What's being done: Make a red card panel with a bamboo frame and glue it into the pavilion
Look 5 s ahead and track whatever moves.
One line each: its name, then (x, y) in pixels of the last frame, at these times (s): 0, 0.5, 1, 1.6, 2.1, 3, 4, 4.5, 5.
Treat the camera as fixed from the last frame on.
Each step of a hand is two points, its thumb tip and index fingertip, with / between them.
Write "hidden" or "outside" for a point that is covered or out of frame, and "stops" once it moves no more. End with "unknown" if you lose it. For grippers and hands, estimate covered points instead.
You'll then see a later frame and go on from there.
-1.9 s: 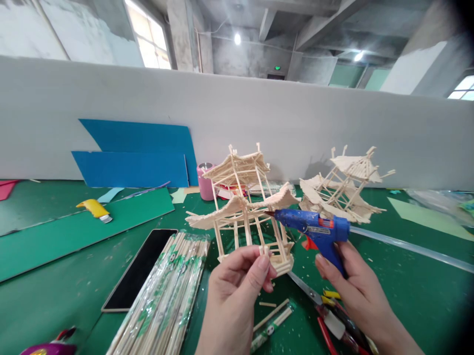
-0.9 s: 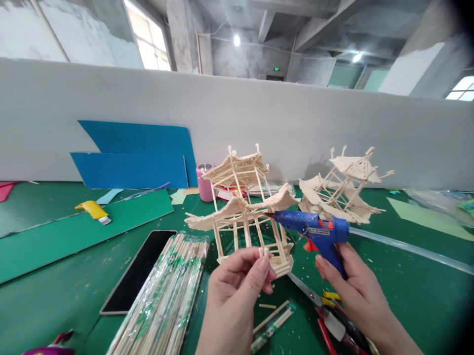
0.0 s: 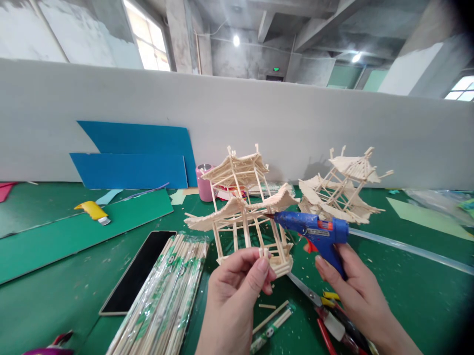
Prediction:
blue hot glue gun: (320, 231) (322, 231) (328, 225) (345, 264) (344, 264) (339, 268) stops
short bamboo stick piece: (261, 252) (261, 253) (261, 252) (262, 253) (278, 267) (265, 254) stops
short bamboo stick piece: (266, 252) (266, 253) (265, 252) (267, 253) (284, 268) (269, 210) (267, 211) stops
left hand: (269, 257)/(272, 258) (270, 258)/(273, 261) (269, 256)/(272, 262) (271, 259)/(273, 263) (289, 277)/(285, 277) (271, 260)/(273, 262) stops
right hand: (318, 261)/(312, 241) (322, 261)/(318, 244) (325, 251)/(321, 239) (350, 283)/(353, 278) (313, 278)/(306, 263) (273, 214)/(271, 215) (272, 214)/(268, 214) stops

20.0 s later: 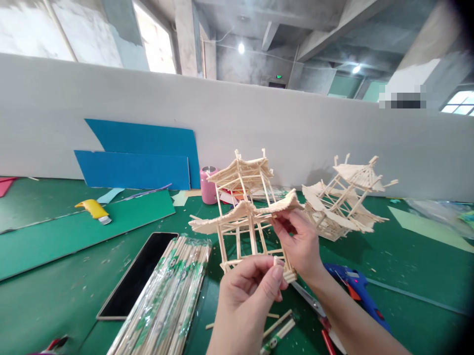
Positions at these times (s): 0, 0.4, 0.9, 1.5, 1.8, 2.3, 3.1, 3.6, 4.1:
blue hot glue gun: (353, 278) (353, 278) (353, 278) (353, 279) (356, 278) (367, 252) (320, 239) stops
short bamboo stick piece: (276, 260) (276, 260) (276, 260) (268, 253) (267, 254) (262, 249) stops
left hand: (283, 264)/(285, 269) (284, 266)/(284, 270) (284, 266)/(285, 269) (274, 260)/(276, 259) (272, 260)/(271, 257) (269, 254)/(267, 252) (265, 253)/(269, 255) stops
right hand: (274, 221)/(272, 218) (275, 220)/(272, 218) (282, 225)/(283, 218) (365, 300)/(370, 290) (365, 297)/(368, 300) (377, 276)/(361, 272) (317, 266)/(312, 246) (311, 267)/(308, 243) (313, 265)/(310, 241)

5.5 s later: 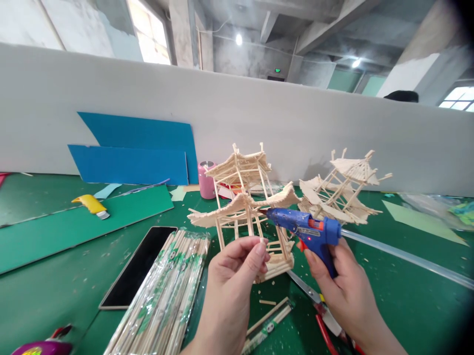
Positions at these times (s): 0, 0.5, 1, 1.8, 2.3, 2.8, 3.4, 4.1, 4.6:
blue hot glue gun: (313, 228) (309, 230) (312, 227) (360, 251) (351, 269) stops
short bamboo stick piece: (262, 240) (262, 239) (263, 241) (263, 243) (272, 248) (275, 254) (272, 249) (280, 250) (272, 217)
left hand: (267, 243)/(269, 244) (267, 243)/(268, 245) (268, 243)/(269, 245) (268, 247)/(271, 248) (277, 252)/(279, 250) (281, 254)/(280, 249) (276, 258)/(280, 255) (275, 250)/(282, 262) (269, 245)/(272, 246)
right hand: (310, 255)/(308, 232) (308, 256)/(304, 237) (307, 254)/(306, 235) (358, 269)/(357, 268) (351, 261)/(349, 249) (277, 249)/(274, 249) (278, 258)/(267, 249) (279, 258)/(274, 252) (279, 224)/(274, 216)

